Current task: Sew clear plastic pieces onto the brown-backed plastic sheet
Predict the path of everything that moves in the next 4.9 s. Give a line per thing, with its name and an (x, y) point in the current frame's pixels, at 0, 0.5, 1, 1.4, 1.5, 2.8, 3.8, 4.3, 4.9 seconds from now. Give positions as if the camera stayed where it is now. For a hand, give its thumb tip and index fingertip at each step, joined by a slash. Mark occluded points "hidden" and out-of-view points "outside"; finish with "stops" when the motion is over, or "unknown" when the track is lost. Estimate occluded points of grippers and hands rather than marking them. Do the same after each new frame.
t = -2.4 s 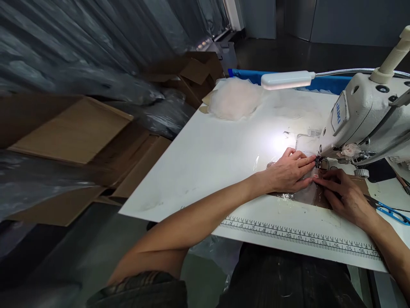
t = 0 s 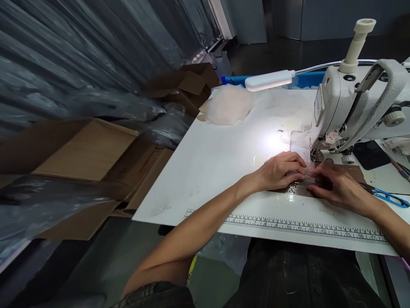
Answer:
translucent sheer piece: (306, 178) (308, 179) (308, 174) (308, 174) (307, 173) (308, 172) (304, 168) (304, 167) (302, 164)
left hand: (306, 177)/(305, 177) (308, 176)/(309, 177) (307, 182)/(305, 183) (307, 183)/(304, 184) (307, 184)/(305, 184) (306, 192)/(303, 185) (306, 182)/(307, 168) (305, 180)/(308, 163) (306, 178)/(308, 157)
right hand: (311, 185)/(310, 179) (318, 186)/(309, 180) (326, 185)/(315, 184) (327, 168)/(318, 166) (323, 173)/(313, 167) (320, 174)/(310, 166) (317, 173)/(310, 164) (319, 173)/(310, 163) (324, 161)/(323, 164)

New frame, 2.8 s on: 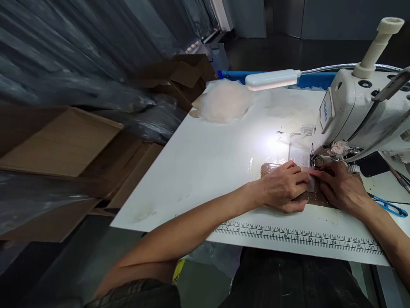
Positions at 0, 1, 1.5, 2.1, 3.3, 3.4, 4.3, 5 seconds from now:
translucent sheer piece: (307, 178) (304, 174) (303, 172) (301, 169) (294, 161) (295, 162) (295, 162) (302, 178)
blue thread snips: (387, 204) (387, 204) (387, 204) hidden (377, 193) (363, 202) (309, 171) (329, 188)
left hand: (306, 199)/(302, 191) (306, 189)/(306, 173) (305, 186)/(307, 168) (306, 184)/(308, 162) (287, 163)/(283, 167) (289, 168)/(286, 172) (289, 173)/(288, 175) (294, 184)/(299, 188)
right hand: (320, 180)/(309, 171) (318, 180)/(309, 169) (319, 180)/(310, 168) (326, 167)/(323, 170) (381, 211)/(382, 208) (371, 210)/(366, 214) (315, 179)/(310, 167) (312, 186)/(312, 175)

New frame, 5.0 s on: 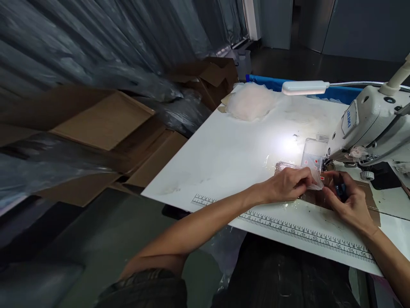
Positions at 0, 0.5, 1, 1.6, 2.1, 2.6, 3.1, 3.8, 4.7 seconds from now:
translucent sheer piece: (314, 179) (306, 185) (306, 186) (307, 183) (304, 180) (304, 181) (304, 182) (294, 183) (295, 180)
blue thread snips: (340, 190) (335, 193) (335, 193) (321, 184) (313, 183) (313, 185) (312, 184) (320, 175) (306, 176)
left hand: (306, 183)/(310, 188) (306, 181)/(302, 161) (308, 179)/(308, 160) (312, 187)/(312, 168) (310, 188)/(311, 167) (311, 190)/(312, 169) (309, 192)/(312, 171) (294, 180)/(297, 155) (302, 182)/(305, 161)
right hand: (324, 187)/(324, 178) (317, 190)/(321, 200) (319, 191)/(317, 192) (323, 185)/(312, 188) (314, 186)/(310, 189) (313, 187)/(309, 190) (308, 185)/(310, 193) (301, 173)/(302, 178) (308, 182)/(304, 185)

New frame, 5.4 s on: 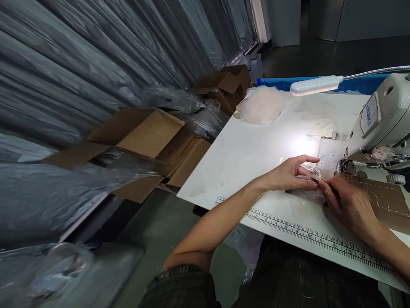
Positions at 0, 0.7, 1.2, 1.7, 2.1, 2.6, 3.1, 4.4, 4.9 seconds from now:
translucent sheer piece: (310, 183) (305, 184) (327, 195) (321, 192) (336, 195) (352, 193) (321, 209) (325, 195) (314, 187)
blue thread snips: (320, 183) hidden hidden hidden (405, 215) (405, 215) (405, 215) (395, 209) (387, 203)
left hand: (319, 188)/(321, 161) (293, 170)/(298, 149) (321, 187)/(329, 182) (305, 180)/(305, 184) (340, 190)/(341, 181) (359, 172)/(344, 195) (340, 180)/(338, 209) (329, 168)/(329, 168) (318, 205)/(318, 181)
right hand: (321, 185)/(321, 192) (371, 193)/(367, 197) (392, 201)/(376, 195) (367, 201)/(356, 197) (328, 212)/(331, 176) (352, 207)/(337, 206) (340, 189)/(323, 194) (371, 196)/(366, 188) (381, 200)/(371, 203)

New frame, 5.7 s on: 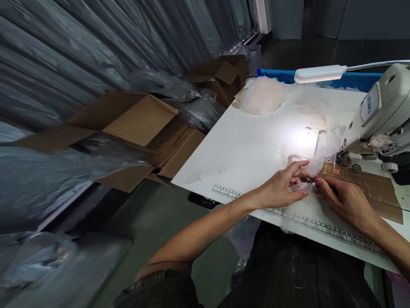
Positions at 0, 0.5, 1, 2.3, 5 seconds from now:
translucent sheer piece: (306, 178) (311, 189) (337, 206) (330, 197) (310, 171)
blue thread snips: (315, 181) (364, 189) (365, 203) (356, 191) outside
left hand: (308, 194)/(311, 161) (322, 206)/(328, 168) (347, 224)/(353, 163) (339, 201)/(334, 194) (324, 153)/(325, 155)
right hand: (314, 178)/(319, 195) (360, 190)/(359, 205) (339, 199)/(342, 196) (337, 189)/(336, 196) unknown

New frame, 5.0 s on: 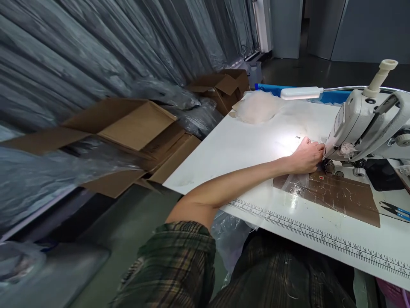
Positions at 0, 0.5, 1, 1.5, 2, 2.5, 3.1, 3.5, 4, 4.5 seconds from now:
translucent sheer piece: (299, 177) (299, 171) (297, 173) (312, 173) (312, 166) (309, 165) (311, 156) (316, 144) (299, 130) (299, 130)
left hand: (311, 161)/(313, 163) (307, 144)/(308, 145) (304, 148)/(305, 150) (319, 175)/(322, 167) (317, 169)/(324, 164) (317, 171)/(319, 175) (312, 166)/(320, 168) (316, 156)/(319, 151) (286, 157)/(279, 160) (289, 168)/(290, 169)

